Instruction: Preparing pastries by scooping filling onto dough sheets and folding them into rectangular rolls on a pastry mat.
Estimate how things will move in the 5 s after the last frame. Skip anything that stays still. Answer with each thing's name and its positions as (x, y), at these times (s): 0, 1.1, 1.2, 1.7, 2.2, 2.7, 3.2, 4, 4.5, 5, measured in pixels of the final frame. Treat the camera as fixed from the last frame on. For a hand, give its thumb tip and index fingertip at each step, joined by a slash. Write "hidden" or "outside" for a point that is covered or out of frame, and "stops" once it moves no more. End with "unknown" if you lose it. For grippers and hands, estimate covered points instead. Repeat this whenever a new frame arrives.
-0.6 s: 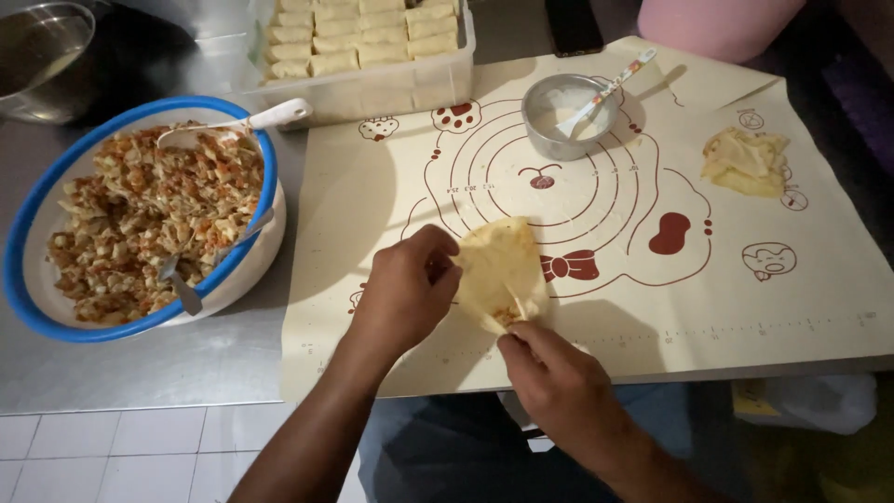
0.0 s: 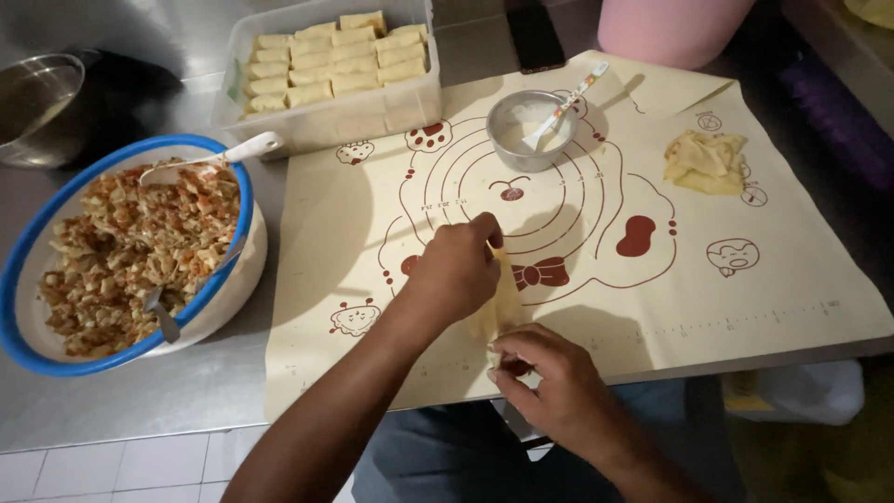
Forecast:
left hand: (478, 257)/(493, 249) (402, 186)/(398, 183) (395, 195)/(393, 190) (407, 223)/(414, 210) (422, 257)/(439, 252) (433, 264)/(444, 255) (439, 263)/(440, 257) (424, 242)/(432, 231) (425, 235)/(432, 221) (419, 228)/(431, 216)
right hand: (496, 372)/(494, 352) (531, 276)/(518, 263) (515, 271)/(507, 258) (495, 274)/(494, 266) (501, 271)/(503, 269) (501, 271)/(504, 255) (516, 236)/(499, 223) (517, 173)/(518, 150) (570, 216)/(536, 203) (586, 209)/(503, 215)

